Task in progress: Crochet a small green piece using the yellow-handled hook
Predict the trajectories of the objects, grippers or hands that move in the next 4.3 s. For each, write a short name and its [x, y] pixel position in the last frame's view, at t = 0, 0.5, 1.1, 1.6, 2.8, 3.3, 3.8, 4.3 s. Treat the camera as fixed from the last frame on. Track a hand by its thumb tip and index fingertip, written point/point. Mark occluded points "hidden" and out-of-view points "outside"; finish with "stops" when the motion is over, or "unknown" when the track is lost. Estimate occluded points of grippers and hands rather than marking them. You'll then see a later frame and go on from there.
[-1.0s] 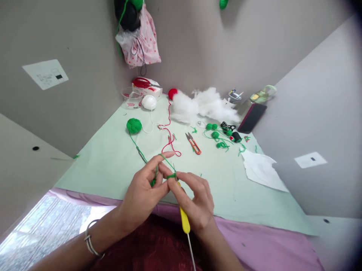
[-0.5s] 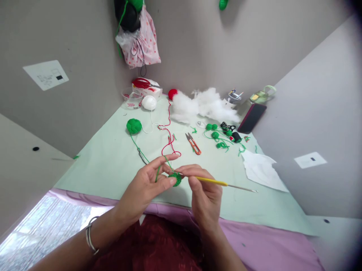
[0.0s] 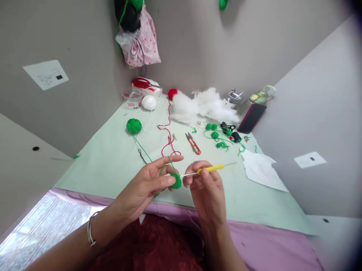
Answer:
yellow-handled crochet hook: [210, 169] [211, 175] [212, 174] [212, 179] [218, 175] [220, 178] [220, 185] [215, 169]
small green crochet piece: [176, 181] [177, 178] [177, 176] [176, 176] [172, 175] [173, 173] [171, 171] [176, 176]
left hand: [179, 177]/[182, 159] [181, 173]/[180, 153] [183, 175]/[181, 156] [181, 174]/[177, 151] [175, 174]/[178, 159] [176, 169]/[176, 153] [176, 167]/[180, 158] [178, 175]/[180, 159]
right hand: [202, 168]/[193, 170] [194, 171]/[184, 171] [194, 169]/[185, 170] [190, 173]/[184, 172] [197, 172]/[187, 175] [197, 172]/[187, 173] [193, 174]/[186, 170] [199, 166]/[190, 171]

